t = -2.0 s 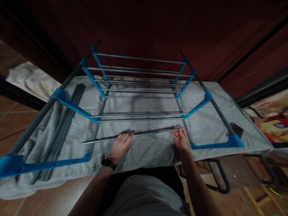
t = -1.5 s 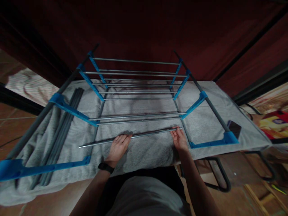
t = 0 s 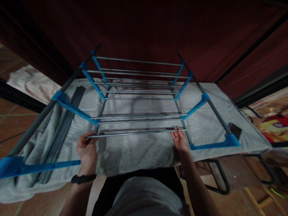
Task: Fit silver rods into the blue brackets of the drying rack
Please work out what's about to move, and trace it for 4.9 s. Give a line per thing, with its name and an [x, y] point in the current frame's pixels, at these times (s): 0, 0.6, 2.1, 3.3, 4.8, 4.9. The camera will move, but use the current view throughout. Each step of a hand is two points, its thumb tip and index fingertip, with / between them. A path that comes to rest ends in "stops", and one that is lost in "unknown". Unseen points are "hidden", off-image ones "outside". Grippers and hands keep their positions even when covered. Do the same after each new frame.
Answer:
silver metal rod: [140, 133] [138, 133] [130, 133] [129, 135] [121, 136] [121, 136]
left hand: [97, 136]/[91, 134] [98, 135]/[94, 136] [123, 132]/[120, 137] [127, 136]/[122, 138] stops
right hand: [178, 130]/[179, 130] [178, 130]/[179, 130] [177, 130]/[176, 129] [175, 131]/[176, 129] [167, 132]/[167, 131] [166, 133]/[166, 131]

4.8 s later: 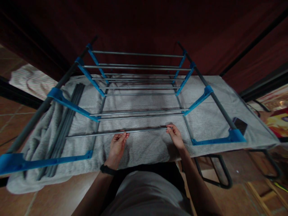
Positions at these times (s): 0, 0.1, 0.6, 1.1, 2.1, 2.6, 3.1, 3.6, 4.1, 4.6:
silver metal rod: [122, 132] [121, 132] [120, 132] [128, 134] [134, 133] [130, 127] [109, 107] [117, 91] [136, 88] [157, 109]
left hand: [127, 133]/[123, 136] [127, 133]/[123, 135] [127, 134]/[123, 136] [121, 131]/[120, 133] [105, 120]/[109, 120] [115, 118]/[116, 115] [132, 126]/[132, 121] [137, 136]/[137, 131] [126, 137]/[124, 132] [124, 142]/[124, 139]
right hand: [168, 128]/[168, 127] [167, 128]/[167, 127] [166, 131]/[166, 130] [178, 146]/[176, 144] [189, 155]/[183, 155] [182, 152]/[177, 151] [151, 149]/[149, 148] [141, 153]/[139, 151] [152, 144]/[149, 143] [159, 138]/[156, 137]

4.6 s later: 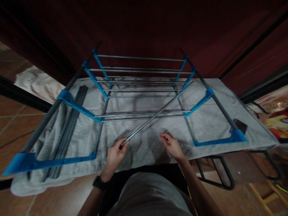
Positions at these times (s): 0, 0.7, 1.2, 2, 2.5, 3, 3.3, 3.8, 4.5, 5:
silver metal rod: [160, 111] [151, 137] [150, 137] [155, 136] [154, 135] [153, 135] [154, 136] [153, 135] [153, 134] [152, 133]
left hand: [128, 143]/[128, 140] [128, 148]/[130, 145] [126, 146]/[130, 143] [123, 141]/[126, 138] [120, 141]/[123, 137] [128, 141]/[131, 137] [135, 141]/[134, 138] [131, 141]/[133, 138] [118, 137]/[121, 135] [111, 134]/[108, 131]
right hand: [162, 139]/[159, 138] [170, 133]/[171, 132] [183, 131]/[185, 130] [189, 129]/[189, 133] [189, 130]/[189, 132] [186, 131]/[187, 131] [186, 131]/[188, 134] [184, 132]/[186, 133] stops

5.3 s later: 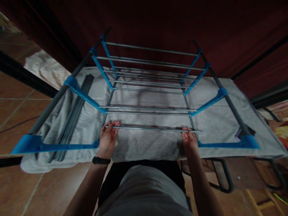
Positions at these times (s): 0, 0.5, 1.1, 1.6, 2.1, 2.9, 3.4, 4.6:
silver metal rod: [154, 128] [153, 128] [152, 127] [151, 128] [150, 127] [148, 127] [144, 127] [135, 126]
left hand: [112, 123]/[110, 123] [120, 123]/[120, 124] [122, 123]/[122, 126] [125, 124]/[124, 126] [125, 125]/[123, 127] [125, 124]/[122, 128] [125, 124]/[123, 127] [127, 126]/[124, 125]
right hand: [189, 131]/[189, 130] [188, 130]/[189, 131] [188, 130]/[189, 131] [187, 130]/[188, 130] [186, 129]/[187, 133] [186, 131]/[187, 133] [188, 130]/[189, 131] [180, 130]/[179, 131]

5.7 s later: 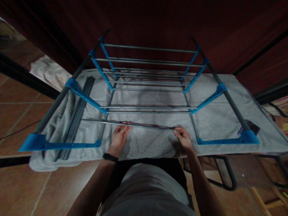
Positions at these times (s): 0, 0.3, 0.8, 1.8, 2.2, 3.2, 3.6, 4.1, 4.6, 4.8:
silver metal rod: [130, 124] [131, 124] [130, 125] [130, 125] [130, 125] [137, 125] [143, 126] [149, 126] [140, 126] [141, 126]
left hand: [127, 126]/[124, 124] [127, 126]/[124, 126] [127, 126]/[125, 124] [127, 126]/[125, 124] [127, 126]/[125, 124] [125, 124]/[125, 124] [121, 123]/[124, 124] [119, 123]/[123, 124] [123, 123]/[124, 124] [122, 123]/[124, 124]
right hand: [174, 131]/[175, 130] [176, 130]/[175, 133] [174, 132]/[175, 131] [174, 130]/[175, 135] [174, 130]/[175, 133] [183, 128]/[184, 128] [190, 127]/[192, 128] [195, 128]/[196, 131] [186, 127]/[188, 127] [188, 128]/[190, 128]

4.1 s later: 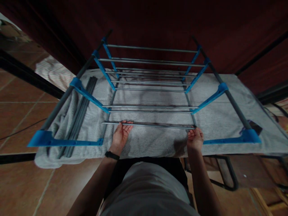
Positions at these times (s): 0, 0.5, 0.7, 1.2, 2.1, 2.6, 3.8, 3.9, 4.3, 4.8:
silver metal rod: [150, 125] [142, 125] [143, 125] [146, 126] [146, 126] [145, 125] [140, 125] [139, 125] stops
left hand: [121, 122]/[125, 123] [124, 122]/[126, 123] [124, 122]/[126, 123] [111, 124]/[118, 122] [100, 122]/[99, 117] [101, 123]/[96, 119] [90, 120]/[93, 117] [94, 120]/[98, 117] [112, 119]/[113, 118] [118, 120]/[116, 118]
right hand: [196, 127]/[198, 130] [187, 127]/[190, 127] [189, 127]/[191, 127] [193, 127]/[195, 130] [195, 128]/[196, 130] [193, 128]/[195, 129] [191, 129]/[193, 129] [190, 128]/[192, 129] [185, 128]/[187, 127] [180, 126]/[181, 126]

